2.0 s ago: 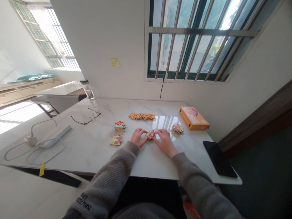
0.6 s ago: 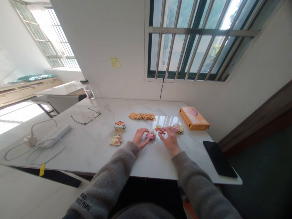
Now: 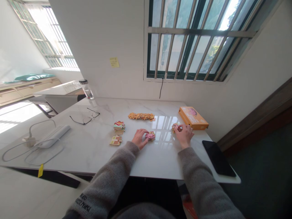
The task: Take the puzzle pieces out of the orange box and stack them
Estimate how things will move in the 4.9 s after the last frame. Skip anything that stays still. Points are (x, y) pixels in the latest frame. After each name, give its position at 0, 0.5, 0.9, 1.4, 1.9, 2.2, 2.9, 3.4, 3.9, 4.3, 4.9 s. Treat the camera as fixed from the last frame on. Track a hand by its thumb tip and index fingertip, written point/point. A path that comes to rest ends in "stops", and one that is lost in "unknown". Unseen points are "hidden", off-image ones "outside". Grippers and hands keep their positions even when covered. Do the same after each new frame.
magenta and green puzzle piece: (151, 134) (151, 134) (151, 135) (151, 134) (141, 131) (123, 123) (119, 125) stops
left hand: (147, 139)/(149, 134) (147, 139)/(149, 136) (148, 138)/(149, 137) (147, 139)/(149, 136) (136, 135)/(139, 132) (120, 128)/(122, 124) (115, 128)/(115, 125) (127, 129)/(128, 126) (150, 139)/(150, 133) (147, 139)/(148, 135) (149, 140)/(148, 136)
right hand: (176, 127)/(178, 128) (164, 132)/(163, 131) (154, 139)/(152, 136) (154, 139)/(152, 134) (159, 136)/(158, 129) (159, 136)/(158, 129) (160, 135)/(158, 128) (160, 135)/(156, 131) (159, 136)/(154, 134) (158, 137)/(155, 133) (154, 140)/(153, 134)

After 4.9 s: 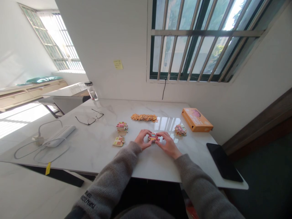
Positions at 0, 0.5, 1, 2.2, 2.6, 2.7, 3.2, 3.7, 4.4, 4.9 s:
cream puzzle piece with red stripe: (154, 137) (153, 137) (153, 138) (179, 128) stops
pink and red puzzle piece: hidden hidden hidden (153, 137) (153, 137) (153, 137) (153, 136) (154, 136) (153, 137) (160, 133)
right hand: (156, 141)/(155, 135) (156, 142)/(156, 137) (155, 143)/(154, 137) (181, 129)/(181, 127) (182, 130)/(182, 129) (182, 129)/(182, 128) (157, 142)/(155, 139) (158, 142)/(156, 137) (156, 143)/(154, 137) (162, 137)/(162, 134)

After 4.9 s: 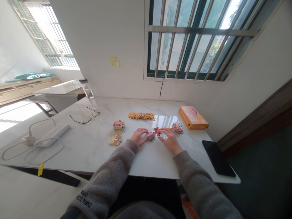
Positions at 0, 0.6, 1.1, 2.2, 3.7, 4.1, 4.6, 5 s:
pink and red puzzle piece: (157, 131) (177, 126) stops
pink and brown puzzle piece: (151, 135) (151, 135) (151, 135) (151, 137) (128, 139) (115, 139) stops
left hand: (146, 137)/(149, 134) (147, 139)/(149, 135) (147, 139)/(149, 135) (150, 142)/(151, 133) (123, 143)/(124, 141) (111, 142)/(110, 141) (112, 143)/(112, 143) (111, 140)/(112, 139)
right hand: (159, 135)/(159, 132) (178, 127)/(179, 127) (155, 139)/(154, 134) (155, 137)/(154, 132) (159, 134)/(157, 131) (159, 134)/(156, 131) (158, 135)/(155, 133) (153, 140)/(152, 137)

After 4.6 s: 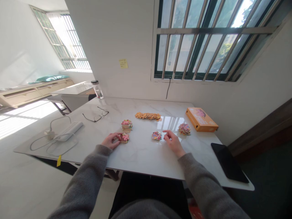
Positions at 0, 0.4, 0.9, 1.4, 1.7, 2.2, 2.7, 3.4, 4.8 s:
pink, red and cream puzzle piece: (156, 136) (156, 136) (157, 135) (157, 135) (157, 135) (158, 135) (154, 135) (126, 121) (127, 122)
left hand: (120, 141)/(120, 140) (120, 138)/(121, 137) (152, 139)/(153, 135) (154, 139)/(155, 135) (153, 138)/(155, 135) (154, 142)/(157, 135) (149, 140)/(153, 136) (123, 124)/(126, 121) (154, 139)/(156, 135)
right hand: (165, 135)/(162, 133) (159, 139)/(158, 137) (160, 139)/(159, 134) (159, 140)/(159, 134) (159, 139)/(158, 136) (160, 140)/(159, 136) (163, 137)/(162, 131) (162, 138)/(161, 131) (161, 139)/(159, 138)

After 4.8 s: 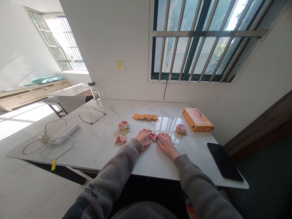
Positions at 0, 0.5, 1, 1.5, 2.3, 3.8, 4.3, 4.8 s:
red and white patterned puzzle piece: (154, 137) (156, 135) (158, 138) (157, 136) (150, 137) (123, 124) stops
left hand: (151, 141)/(153, 137) (153, 141)/(154, 137) (155, 145)/(158, 140) (155, 142)/(156, 138) (148, 141)/(151, 137) (137, 130)/(139, 128) (155, 141)/(153, 136) (153, 142)/(154, 139)
right hand: (158, 140)/(156, 139) (159, 137)/(158, 133) (161, 137)/(158, 132) (161, 135)/(160, 131) (161, 135)/(162, 128) (160, 137)/(157, 135) stops

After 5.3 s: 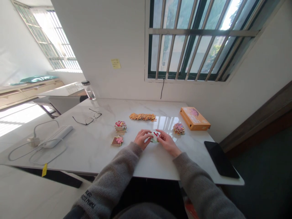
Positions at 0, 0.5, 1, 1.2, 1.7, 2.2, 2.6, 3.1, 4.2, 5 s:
mint puzzle piece with red edge: (155, 136) (154, 137) (145, 142) (131, 140) (117, 140) stops
left hand: (150, 138)/(153, 138) (152, 143)/(154, 137) (140, 148)/(141, 145) (126, 147)/(126, 145) (112, 145)/(112, 143) (113, 145)/(112, 144) (128, 144)/(130, 142) (149, 136)/(149, 131) (152, 144)/(153, 136) (150, 143)/(150, 138)
right hand: (156, 137)/(155, 131) (157, 137)/(156, 134) (160, 134)/(159, 131) (160, 134)/(158, 131) (159, 135)/(157, 132) (157, 138)/(154, 137) (154, 141)/(153, 137) (156, 142)/(155, 134) stops

